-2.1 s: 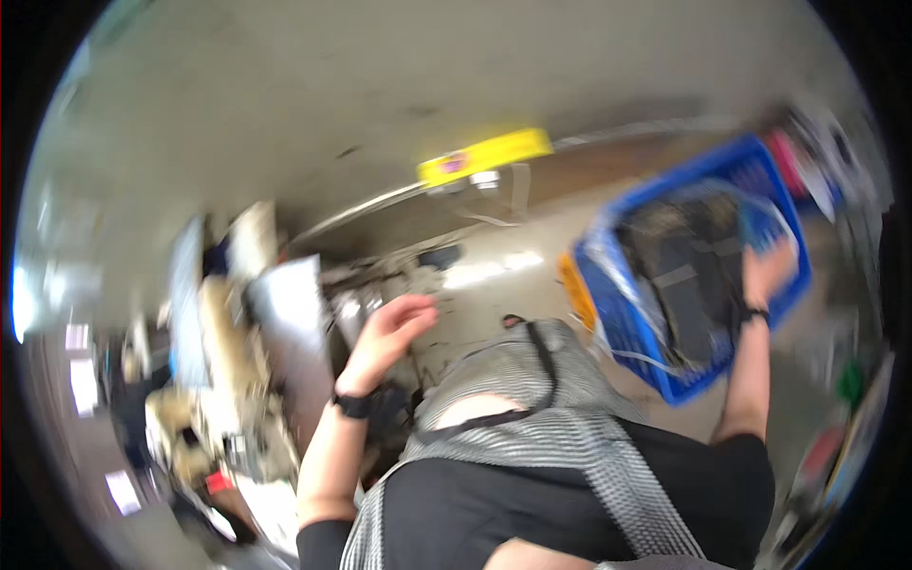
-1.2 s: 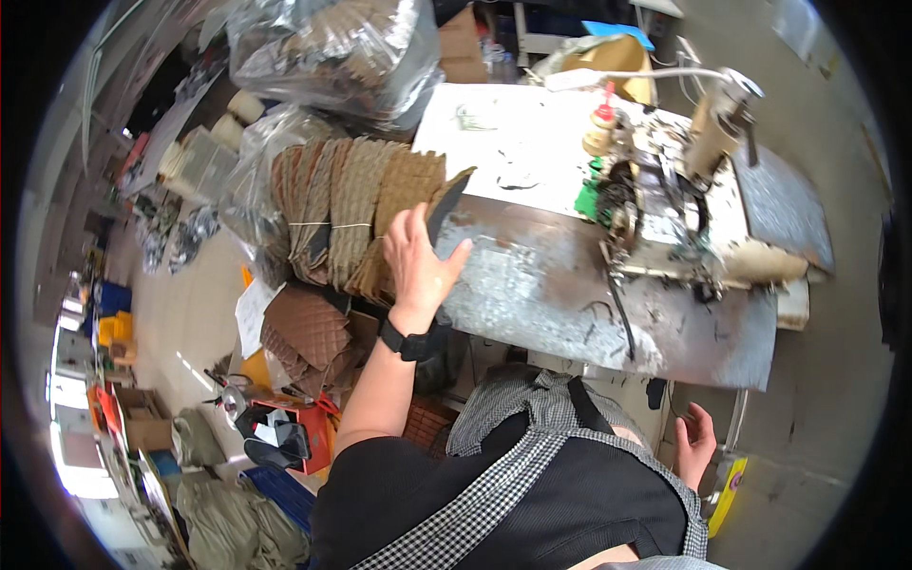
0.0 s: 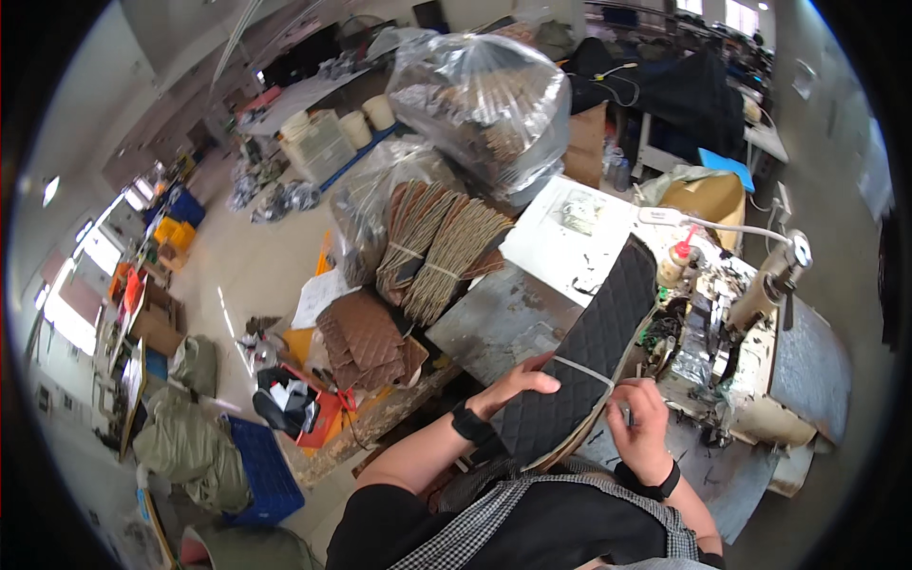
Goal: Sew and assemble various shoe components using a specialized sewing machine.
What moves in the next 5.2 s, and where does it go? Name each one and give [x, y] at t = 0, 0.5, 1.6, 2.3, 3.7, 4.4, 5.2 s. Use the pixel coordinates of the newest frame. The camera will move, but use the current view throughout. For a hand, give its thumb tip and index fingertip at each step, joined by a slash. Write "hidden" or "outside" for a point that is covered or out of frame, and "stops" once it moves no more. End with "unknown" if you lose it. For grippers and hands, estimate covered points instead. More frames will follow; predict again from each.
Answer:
stack of quilted brown shoe panels: [584, 363] [590, 422] [610, 342] [643, 352] [631, 369] [674, 316] [674, 316]
pale rubber band: [581, 370] [673, 358] [651, 435] hidden hidden hidden hidden
quilted brown panel with black backing: hidden hidden hidden hidden hidden [623, 385] [665, 397]
left hand: [554, 383]/[573, 357] [509, 440]/[557, 397] [574, 367]/[584, 360] [588, 394]/[583, 364] [604, 388]/[596, 360] [620, 349]/[627, 329] [663, 381]/[667, 345]
right hand: [612, 406]/[617, 396] [713, 346]/[708, 346] [653, 441]/[659, 437] [617, 406]/[632, 384] [599, 418]/[631, 390] [618, 433]/[634, 392] [682, 398]/[689, 375]

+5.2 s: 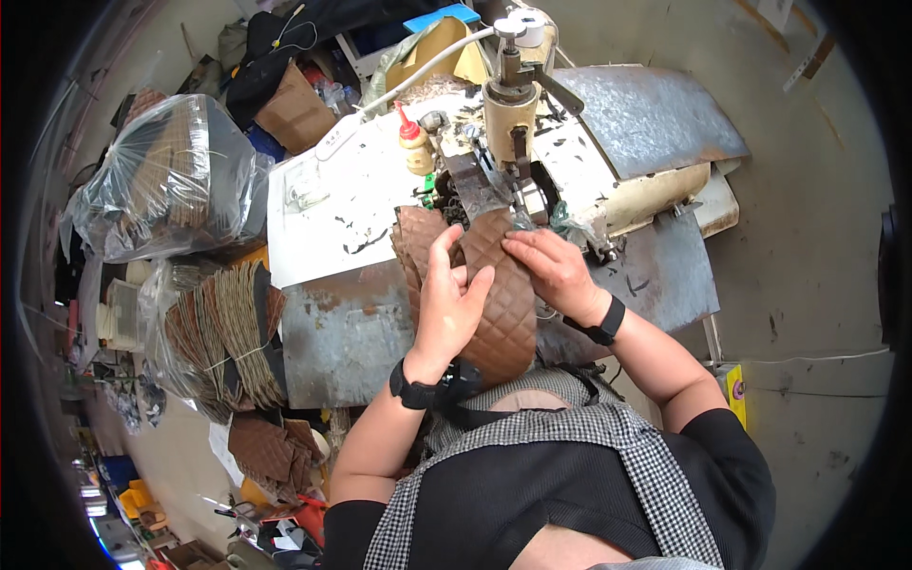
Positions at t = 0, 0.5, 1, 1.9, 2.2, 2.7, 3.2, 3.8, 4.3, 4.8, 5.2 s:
quilted brown panel with black backing: [496, 296] [496, 276] [638, 134] [617, 134] stops
quilted brown panel with black backing: hidden hidden [458, 303] [455, 302] [480, 291] [484, 302] [484, 305] [487, 309] stops
left hand: [487, 272]/[463, 234] [493, 236]/[483, 220] [435, 262]/[402, 231] [424, 252]/[411, 252] [466, 248]/[447, 243] [473, 255]/[455, 249] [473, 262]/[457, 254] [473, 273]/[460, 265] [476, 275]/[463, 267] [477, 278]/[463, 272] [477, 281]/[464, 275]
right hand: [527, 263]/[511, 242] [557, 241]/[546, 228] [645, 159]/[640, 171] [587, 199]/[589, 191] [535, 249]/[523, 210] [532, 265]/[517, 233] unknown

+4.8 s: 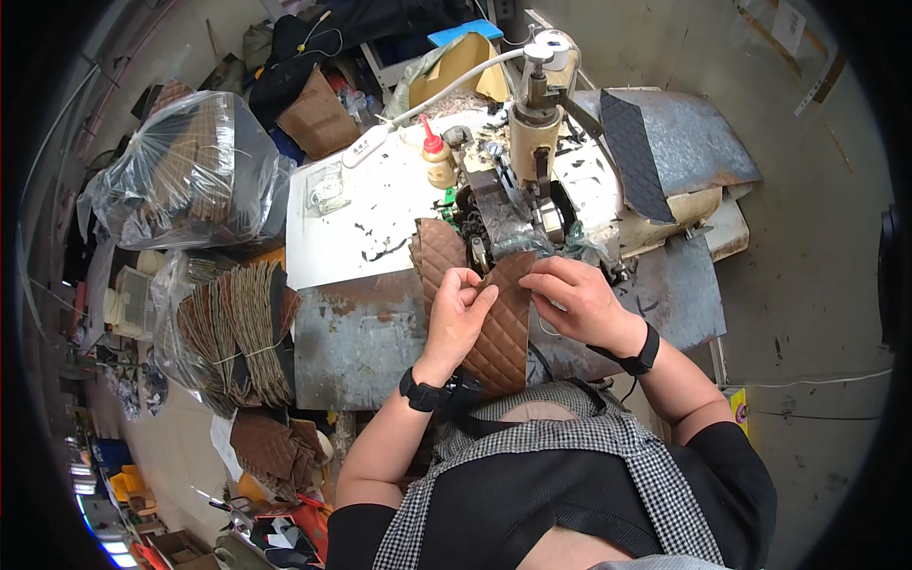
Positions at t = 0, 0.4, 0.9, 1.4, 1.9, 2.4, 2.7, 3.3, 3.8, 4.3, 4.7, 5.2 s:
right hand: [541, 299]/[531, 283] [540, 301]/[529, 286] [540, 303]/[529, 290] [539, 307]/[525, 294] [539, 310]/[524, 295] [538, 312]/[520, 299] stops

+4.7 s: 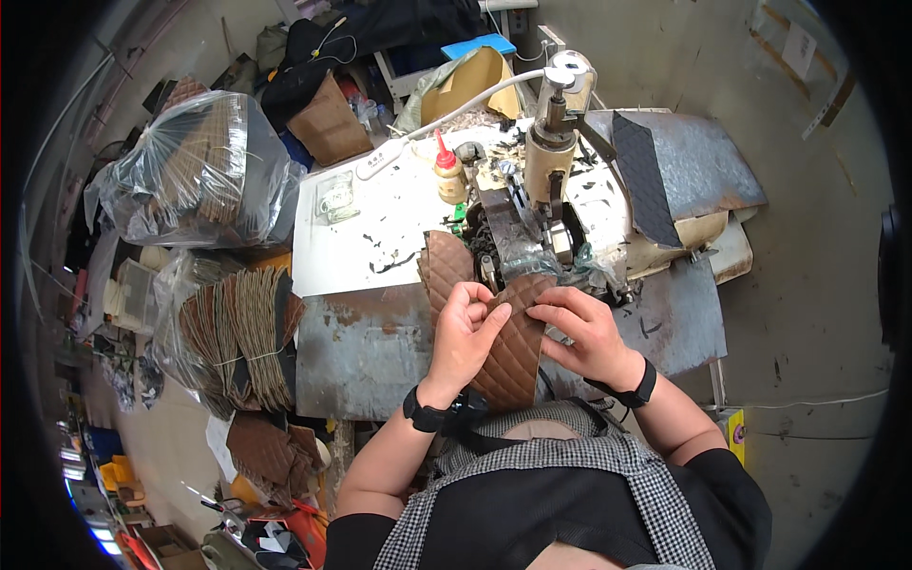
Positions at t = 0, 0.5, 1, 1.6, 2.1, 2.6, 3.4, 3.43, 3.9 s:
quilted brown panel with black backing: [514, 342] [512, 337] [513, 335] [526, 323] [669, 284] [647, 185] stops
quilted brown panel with black backing: hidden hidden hidden hidden [477, 324] [477, 324] [510, 297] [511, 297] [513, 304]
left hand: [505, 305]/[491, 299] [498, 297]/[486, 293] [500, 317]/[495, 295] [520, 284]/[520, 276] [487, 277]/[475, 258] [449, 292]/[417, 254] [502, 280]/[494, 241] [504, 280]/[495, 242] [505, 283]/[498, 254]
right hand: [543, 336]/[536, 310] [539, 337]/[532, 310] [541, 312]/[533, 291] [567, 286]/[565, 268] [671, 215]/[666, 213] [671, 214]/[682, 200] [574, 289]/[576, 262] [573, 291]/[575, 263] [568, 303]/[570, 275]

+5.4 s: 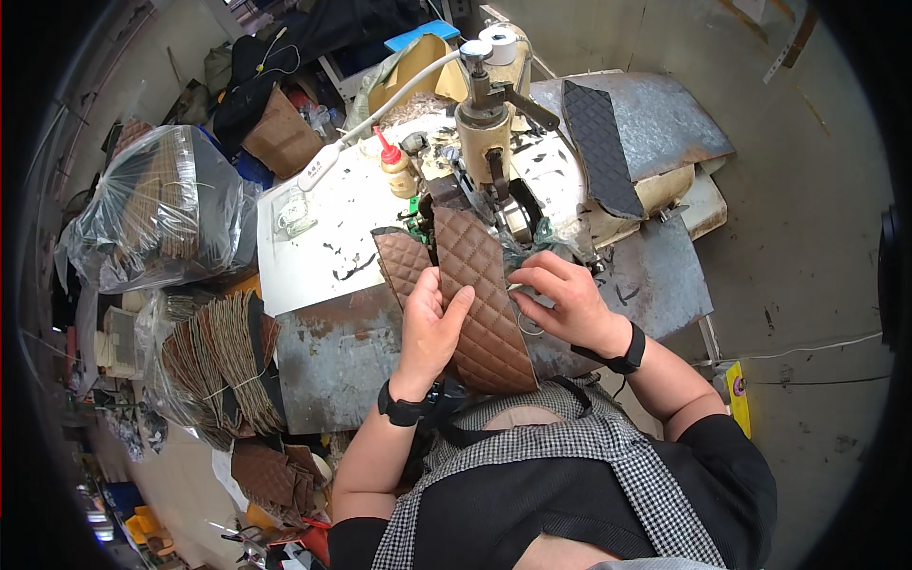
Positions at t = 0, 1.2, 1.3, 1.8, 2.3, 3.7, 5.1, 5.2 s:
quilted brown panel with black backing: [480, 296] [486, 309] [486, 309] [486, 308] [486, 308] [489, 310] stops
right hand: [521, 297]/[518, 280] [520, 306]/[519, 295] [520, 306]/[518, 295] [520, 304]/[519, 294] [521, 304]/[518, 295] [522, 309]/[518, 299] stops

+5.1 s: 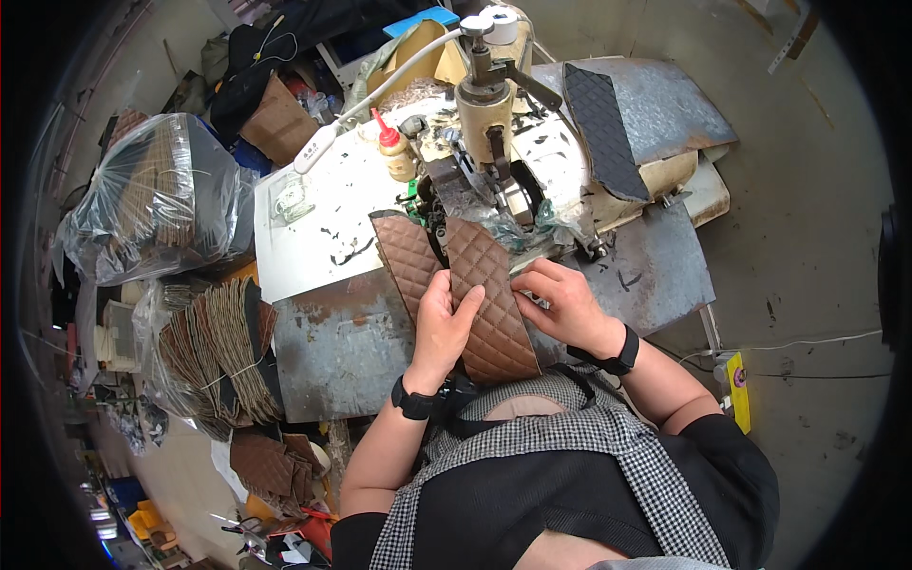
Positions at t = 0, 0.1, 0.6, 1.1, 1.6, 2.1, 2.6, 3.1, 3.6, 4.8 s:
quilted brown panel with black backing: [490, 301] [491, 301] [491, 301] [481, 291] [478, 285] [477, 289] [493, 297] [539, 287] [575, 220] [609, 137]
left hand: [481, 288]/[476, 270] [482, 287]/[476, 270] [481, 289]/[476, 272] [471, 280]/[465, 262] [459, 264]/[459, 249] [456, 265]/[458, 250] [464, 257]/[454, 232] [466, 242]/[465, 228] [495, 242]/[498, 233] [406, 281]/[384, 260]
right hand: [521, 298]/[519, 288] [521, 298]/[520, 288] [521, 298]/[520, 288] [517, 315]/[511, 281] [521, 308]/[496, 290] [515, 294]/[494, 276] [516, 298]/[504, 275] [543, 275]/[530, 255] [586, 208]/[567, 199] [609, 204]/[621, 154]

